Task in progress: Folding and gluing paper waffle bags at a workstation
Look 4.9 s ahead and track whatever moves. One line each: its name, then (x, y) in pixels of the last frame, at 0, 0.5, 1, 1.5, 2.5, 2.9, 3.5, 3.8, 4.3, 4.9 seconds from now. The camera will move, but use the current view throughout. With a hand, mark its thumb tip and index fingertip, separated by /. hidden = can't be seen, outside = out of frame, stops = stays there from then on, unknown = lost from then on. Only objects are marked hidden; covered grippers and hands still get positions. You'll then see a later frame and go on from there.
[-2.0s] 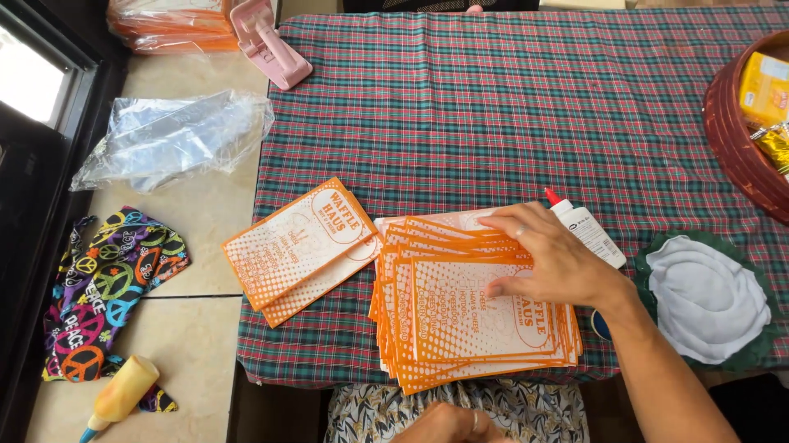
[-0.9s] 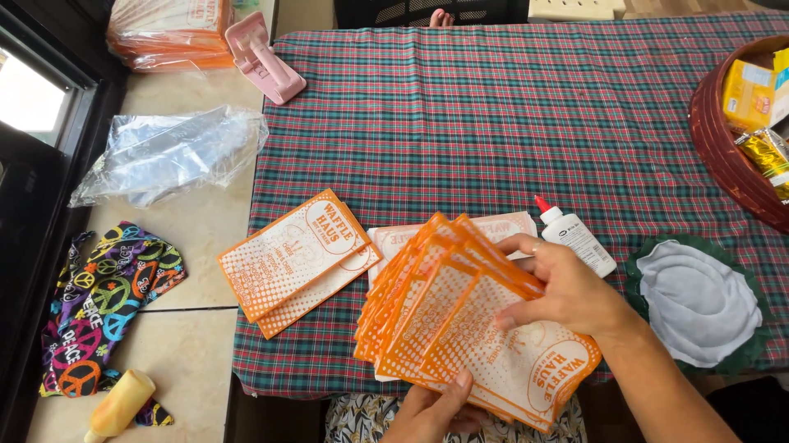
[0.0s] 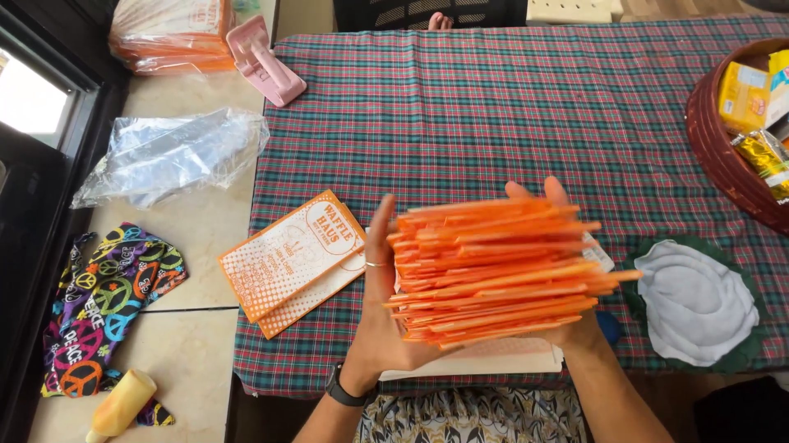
thick stack of folded orange waffle bags: (493, 271) (483, 263) (474, 241) (443, 199) (444, 154) (452, 170) (443, 182) (448, 178) stops
left hand: (472, 333)/(389, 198) (485, 330)/(398, 198) (470, 271)/(435, 223) (452, 232)/(407, 179) (433, 193)/(469, 174) (445, 165)/(437, 127) (459, 190)/(445, 147) (468, 194)/(440, 137) (413, 165)/(439, 117) (293, 252)/(276, 213)
right hand: (568, 348)/(600, 212) outside/(585, 272) (485, 248)/(490, 46) (505, 236)/(501, 199) (527, 88)/(469, 139) (481, 117)/(487, 79) (453, 169)/(467, 130) (457, 166)/(468, 128) (496, 135)/(505, 90) (519, 312)/(559, 285)

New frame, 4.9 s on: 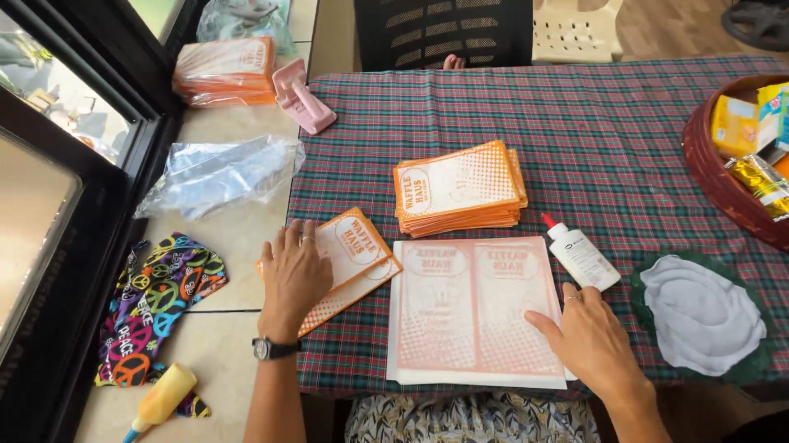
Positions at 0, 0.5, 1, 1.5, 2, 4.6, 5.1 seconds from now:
small pile of orange waffle bags: (335, 267) (343, 278) (245, 247) (86, 270) (219, 272) (260, 247) (260, 247)
stack of unfolded printed sheets: (476, 311) (472, 313) (487, 308) (266, 275) (280, 274) (295, 258) (295, 258)
small jar with blue lid: (606, 341) (606, 341) (606, 341) (606, 341) (606, 341) (643, 320) (689, 303)
left hand: (322, 257)/(309, 222) (336, 276)/(314, 260) (250, 254)/(226, 234) (112, 280)/(64, 268) (227, 267)/(182, 266) unknown
right hand: (530, 316)/(568, 292) (514, 319)/(547, 296) (555, 303)/(565, 273) (295, 262)/(305, 230) (276, 255)/(284, 227) (612, 330)/(624, 310) (665, 302)/(672, 288)

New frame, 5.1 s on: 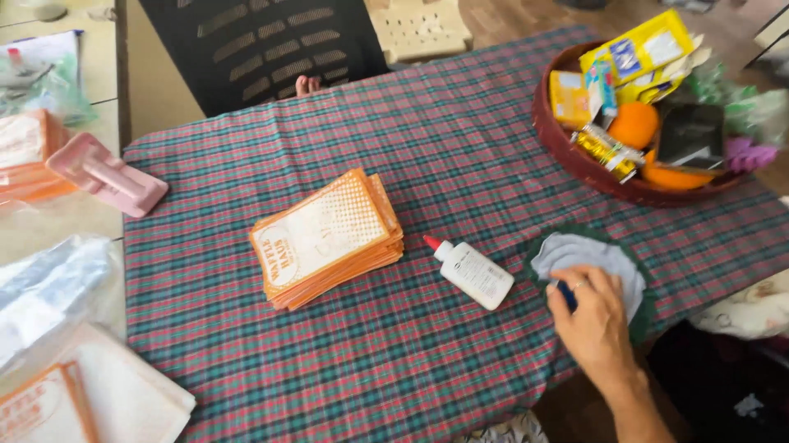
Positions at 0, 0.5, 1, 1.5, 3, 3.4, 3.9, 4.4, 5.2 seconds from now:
small jar with blue lid: (563, 295) (563, 268) (529, 217) stops
white glue bottle with red tip: (473, 274) (473, 274) (473, 274) (473, 274) (385, 428) (406, 426) (419, 434) (427, 432) (461, 357)
single orange waffle bag: hidden hidden (320, 223) (362, 300) (353, 366) stops
right hand: (548, 291)/(550, 274) (540, 270)/(548, 253) (532, 261)/(555, 221) (496, 283)/(514, 247) (398, 388)/(416, 385) (425, 398)/(426, 386) (433, 394)/(432, 401) (467, 371)/(481, 381) (473, 402)/(459, 335)

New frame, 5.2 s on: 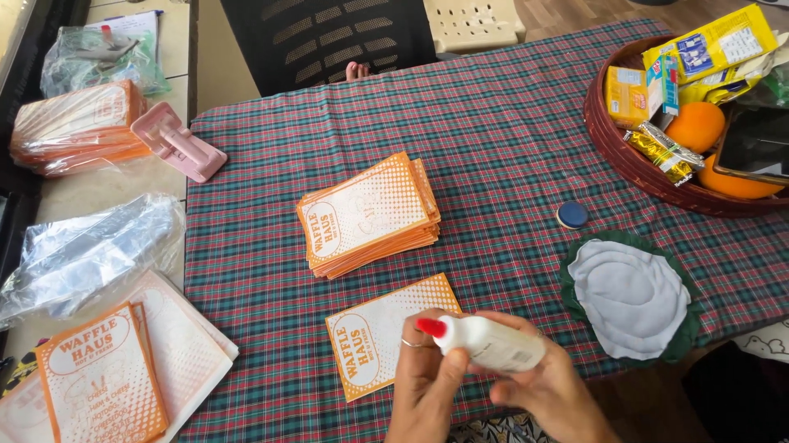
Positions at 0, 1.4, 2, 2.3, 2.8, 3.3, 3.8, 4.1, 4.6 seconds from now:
white glue bottle with red tip: (489, 342) (505, 270) (481, 255) (489, 278) (497, 268) (484, 269) (496, 303) (503, 322) (521, 329)
left hand: (458, 351)/(455, 322) (426, 338)/(415, 299) (434, 367)/(405, 294) (432, 367)/(402, 293) (434, 363)/(403, 287) (438, 373)/(402, 287) (440, 382)/(404, 287) (441, 383)/(406, 287) (431, 358)/(404, 289)
right hand: (498, 385)/(488, 322) (502, 284)/(511, 256) (473, 271)/(485, 246) (484, 292)/(494, 268) (493, 280)/(499, 253) (476, 287)/(488, 267) (489, 326)/(501, 302) (495, 339)/(509, 318) (516, 350)/(528, 324)

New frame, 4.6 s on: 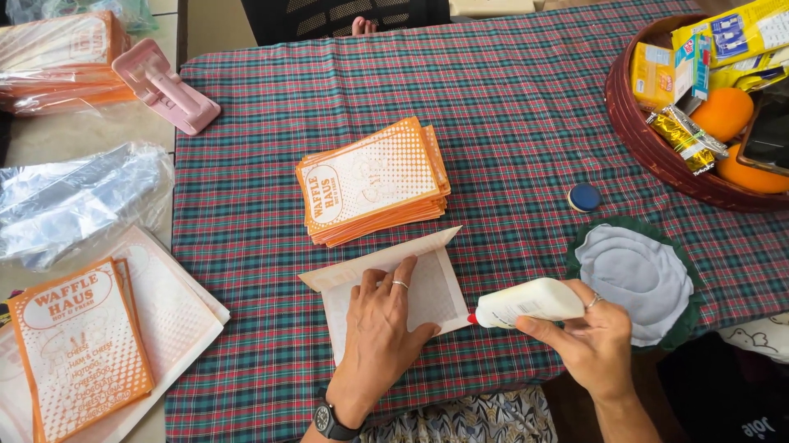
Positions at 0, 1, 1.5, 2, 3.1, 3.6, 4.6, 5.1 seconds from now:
white glue bottle with red tip: (528, 304) (446, 331) (373, 345) (527, 266) (513, 267) stops
single orange waffle bag: (392, 297) (393, 270) (389, 268) (398, 303) (397, 301) (402, 305) (396, 305) (253, 309)
single orange waffle bag: hidden hidden hidden hidden hidden hidden (369, 169) (419, 276)
left hand: (433, 328)/(411, 257) (400, 300)/(418, 269) (395, 273)/(409, 288) (431, 327)/(419, 309) (378, 360)/(388, 338) (431, 308)/(429, 275) (453, 415)/(425, 290) (202, 351)/(192, 301)
right hand: (521, 324)/(535, 300) (458, 345)/(473, 320) (393, 355)/(406, 331) (539, 247)/(548, 230) (461, 329)/(454, 312) (451, 308)/(447, 260) (409, 211)/(390, 186) (450, 304)/(438, 288)

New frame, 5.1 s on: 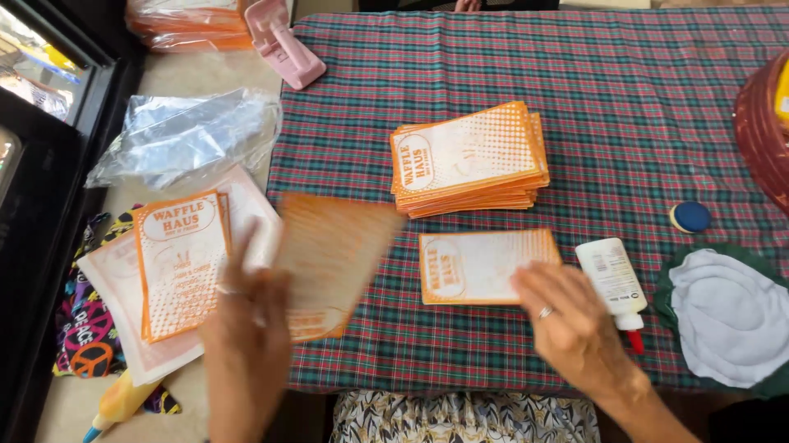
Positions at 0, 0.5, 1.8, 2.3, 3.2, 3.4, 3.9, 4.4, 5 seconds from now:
white glue bottle with red tip: (611, 282) (614, 275) (628, 249) (629, 312) (535, 321) (488, 316) (641, 277) stops
single orange waffle bag: (330, 265) (314, 261) stops
single orange waffle bag: (491, 266) (489, 279) (481, 281) (479, 271) (485, 260) (488, 250) (490, 264) (492, 285) (483, 282)
left hand: (285, 292)/(282, 245) (459, 322)/(470, 287) (525, 323)/(509, 264) (524, 348)/(509, 261) (502, 275)/(505, 268) (504, 264)/(504, 272) (516, 304)/(511, 291) (462, 346)/(470, 332) (442, 333)/(460, 318)
right hand: (518, 300)/(509, 281) (615, 286)/(635, 263) (598, 264)/(624, 244) (605, 335)/(621, 303) (523, 337)/(539, 316) (479, 334)/(493, 310) (632, 272)/(637, 269) (584, 324)/(581, 313) (544, 336)/(542, 326)

